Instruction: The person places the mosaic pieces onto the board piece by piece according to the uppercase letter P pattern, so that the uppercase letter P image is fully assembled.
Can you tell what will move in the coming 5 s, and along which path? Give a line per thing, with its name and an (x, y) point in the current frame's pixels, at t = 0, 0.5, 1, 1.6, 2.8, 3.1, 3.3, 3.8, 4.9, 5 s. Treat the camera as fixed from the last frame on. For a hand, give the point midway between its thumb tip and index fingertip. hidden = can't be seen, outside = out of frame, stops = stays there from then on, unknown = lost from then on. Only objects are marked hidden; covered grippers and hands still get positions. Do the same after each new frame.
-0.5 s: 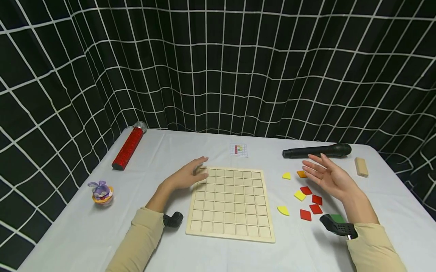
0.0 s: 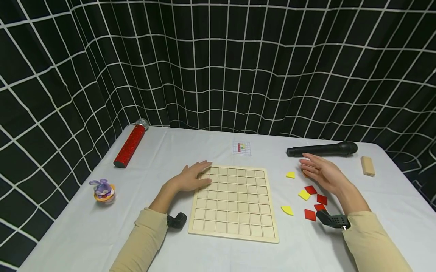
yellow quarter-circle mosaic tile: (291, 175) (291, 175) (291, 175) (290, 176) (287, 165) (276, 158) (268, 158) (257, 164) (246, 174) (246, 174)
right hand: (307, 152) (296, 152) (290, 161) (289, 170) (286, 162) (279, 155) (272, 156) (264, 162) (255, 170) (254, 171)

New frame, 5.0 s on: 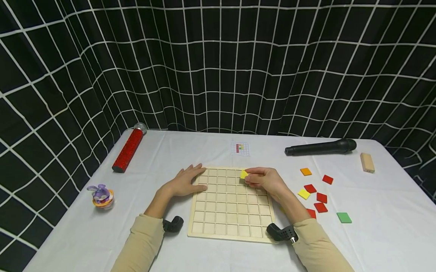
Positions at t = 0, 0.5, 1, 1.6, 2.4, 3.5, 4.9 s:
right hand: (253, 171) (252, 172) (252, 173) (252, 172) (251, 171) (273, 158) (309, 160)

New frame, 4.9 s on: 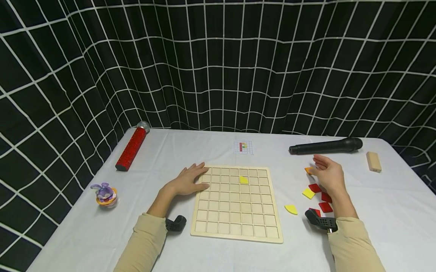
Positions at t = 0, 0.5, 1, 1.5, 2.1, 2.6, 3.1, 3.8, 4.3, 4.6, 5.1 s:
orange square mosaic tile: (309, 171) (309, 171) (308, 171) (308, 171) (309, 172) (306, 163) (301, 156) (290, 157) (278, 161) (273, 162) (268, 163)
right hand: (313, 159) (310, 162) (306, 163) (306, 165) (306, 165) (306, 159) (302, 151) (293, 153) (283, 157) (279, 158) (275, 159)

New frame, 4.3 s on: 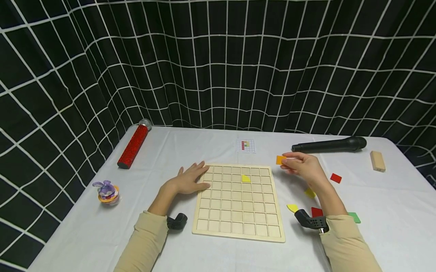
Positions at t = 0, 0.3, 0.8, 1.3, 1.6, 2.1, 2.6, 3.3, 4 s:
orange square mosaic tile: (281, 160) (275, 161) (270, 162) (258, 168) (251, 172) (244, 176) (241, 176) stops
right hand: (286, 156) (282, 157) (277, 158) (265, 162) (259, 166) (252, 170) (249, 169) stops

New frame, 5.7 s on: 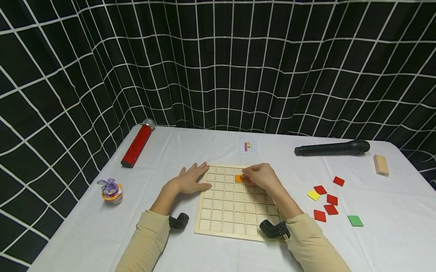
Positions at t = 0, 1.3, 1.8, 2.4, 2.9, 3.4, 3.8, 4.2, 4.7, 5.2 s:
right hand: (250, 168) (284, 160) (303, 160) (320, 166) (330, 166) (333, 170) (333, 173) (333, 175) (335, 176) (332, 171)

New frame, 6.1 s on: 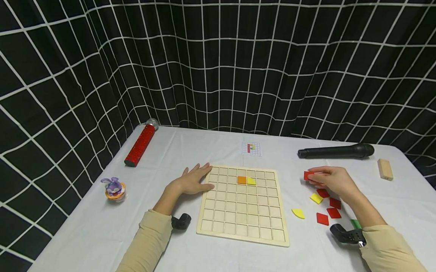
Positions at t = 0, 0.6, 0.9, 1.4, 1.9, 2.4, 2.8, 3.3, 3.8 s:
red square mosaic tile: (309, 176) (292, 175) (286, 175) (275, 175) (264, 175) (253, 173) (244, 174) (239, 176) (235, 177)
right hand: (309, 169) (296, 169) (291, 168) (280, 169) (271, 169) (260, 168) (253, 169) (248, 170) (243, 170)

